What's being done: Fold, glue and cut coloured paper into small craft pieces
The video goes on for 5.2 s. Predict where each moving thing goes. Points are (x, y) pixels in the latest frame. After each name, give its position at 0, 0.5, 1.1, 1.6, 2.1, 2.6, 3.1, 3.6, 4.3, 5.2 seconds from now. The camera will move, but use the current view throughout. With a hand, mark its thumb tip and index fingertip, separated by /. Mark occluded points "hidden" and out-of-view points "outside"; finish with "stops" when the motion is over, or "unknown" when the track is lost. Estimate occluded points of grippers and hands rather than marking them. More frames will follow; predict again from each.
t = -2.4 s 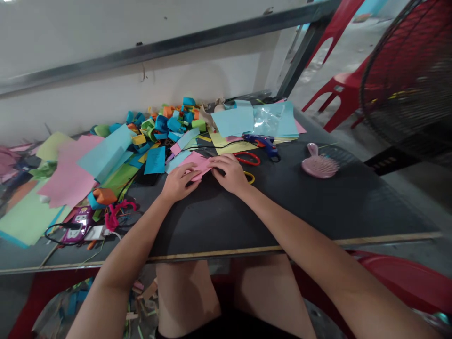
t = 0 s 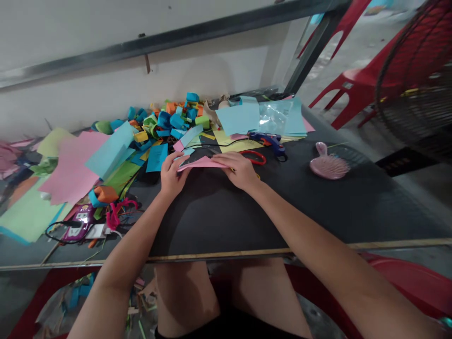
pink paper sheet: (203, 163) (208, 162) (204, 163) (207, 161) (204, 158) (203, 159) (212, 171) (203, 174) (199, 172) (194, 138)
left hand: (188, 166)/(188, 157) (190, 169)/(193, 159) (187, 170)/(193, 164) (189, 170)/(197, 162) (188, 167)/(192, 164) (185, 168)/(195, 161) (200, 171)/(203, 166) (204, 173)/(194, 157) (196, 167)/(181, 156) (200, 166)/(197, 173)
right hand: (221, 164)/(209, 161) (224, 160)/(220, 143) (228, 158)/(229, 148) (229, 163)/(223, 163) (224, 162)/(219, 159) (228, 162)/(219, 161) (231, 161)/(222, 158) (208, 171)/(206, 163) (216, 163)/(225, 175) (222, 138)/(215, 154)

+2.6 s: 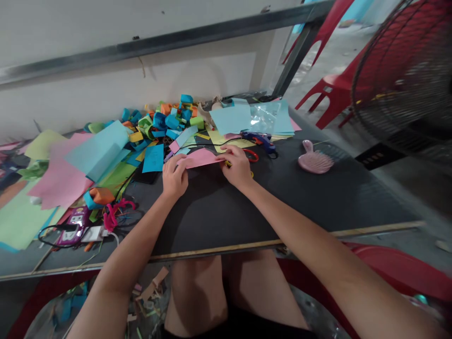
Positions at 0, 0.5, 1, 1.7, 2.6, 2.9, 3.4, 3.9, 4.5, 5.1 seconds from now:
pink paper sheet: (200, 158) (208, 170) (200, 173) (196, 171) (190, 138) (192, 140) (185, 148) (192, 146) (175, 143) (174, 146)
scissors with red and yellow handles: (238, 158) (238, 158) (238, 158) (238, 158) (238, 158) (238, 158) (238, 158) (238, 158) (229, 160) (229, 160)
left hand: (183, 167)/(192, 160) (197, 170)/(200, 165) (200, 172)/(190, 156) (193, 166)/(178, 156) (197, 165)/(194, 172) (195, 165)/(194, 173) (192, 164)/(196, 179) (187, 159)/(189, 167) (183, 155)/(185, 165) (181, 155)/(182, 165)
right hand: (224, 161)/(215, 160) (227, 159)/(217, 157) (205, 170)/(203, 162) (213, 161)/(221, 174) (218, 137)/(211, 153) (223, 137)/(226, 162) (211, 139)/(217, 154) (215, 154)/(227, 164) (234, 155)/(233, 151) (242, 172)/(241, 160)

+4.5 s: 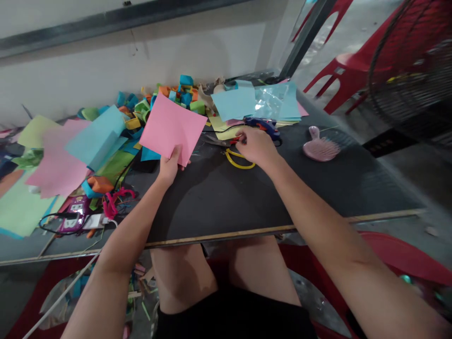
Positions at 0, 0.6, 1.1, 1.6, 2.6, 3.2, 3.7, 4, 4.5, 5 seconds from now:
pink paper sheet: (174, 129) (172, 132) (171, 133) (160, 132) (158, 132) (152, 138) (152, 137) (153, 137) (200, 153) (210, 134)
scissors with red and yellow handles: (230, 147) (231, 147) (225, 141) (228, 137) (230, 138) (222, 160) (205, 164) (205, 168) (249, 134) (255, 142)
left hand: (182, 142)/(184, 154) (179, 143)/(181, 153) (179, 142)/(181, 154) (169, 139)/(171, 154) (166, 138)/(168, 154) (171, 140)/(175, 150) (168, 139)/(174, 154) (170, 141)/(173, 154) (188, 167)/(172, 174) (184, 152)/(193, 150)
right hand: (235, 142)/(234, 138) (243, 160)/(242, 147) (229, 155)/(233, 146) (226, 151)/(229, 141) (227, 141)/(226, 148) (231, 156)/(228, 176) (213, 159)/(211, 183) (217, 162)/(214, 188) (225, 144)/(233, 145) (227, 142)/(232, 143)

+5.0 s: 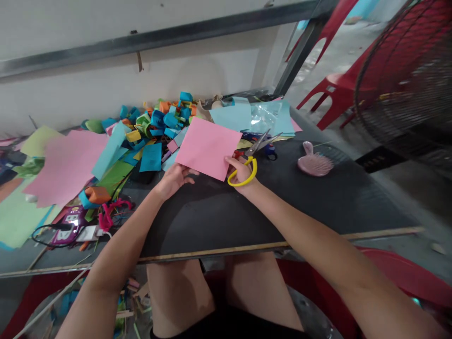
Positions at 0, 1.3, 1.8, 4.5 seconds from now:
pink paper sheet: (208, 148) (196, 158) (195, 164) (187, 150)
scissors with red and yellow handles: (250, 158) (215, 191) (232, 176) (222, 172)
left hand: (182, 165)/(191, 163) (186, 165)/(165, 152) (181, 159)/(180, 163) (183, 167)/(183, 152)
right hand: (224, 156)/(229, 156) (208, 182)/(215, 180) (216, 174)/(224, 171) (184, 179)/(191, 151)

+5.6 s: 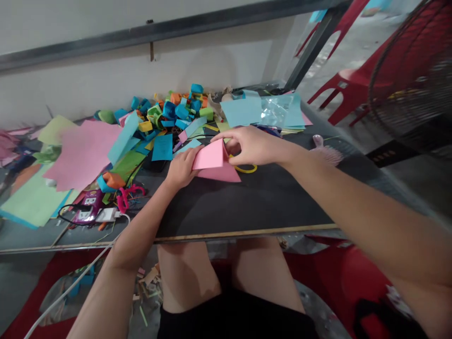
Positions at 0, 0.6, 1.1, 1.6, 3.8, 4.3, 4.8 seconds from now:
pink paper sheet: (215, 161) (228, 179) (227, 184) (225, 182) (220, 165) stops
left hand: (206, 165)/(202, 148) (204, 157)/(204, 162) (207, 156)/(203, 163) (210, 161)/(204, 162) unknown
right hand: (226, 163)/(209, 148) (213, 155)/(227, 158) (215, 163)/(218, 165) (216, 165)/(221, 166) (238, 140)/(243, 153) (239, 140)/(243, 154) (241, 138)/(247, 153)

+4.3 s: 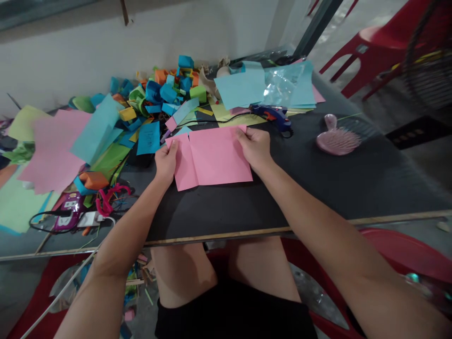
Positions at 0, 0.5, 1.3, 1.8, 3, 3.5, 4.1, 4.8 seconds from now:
pink paper sheet: (212, 157) (212, 155) (207, 146) stops

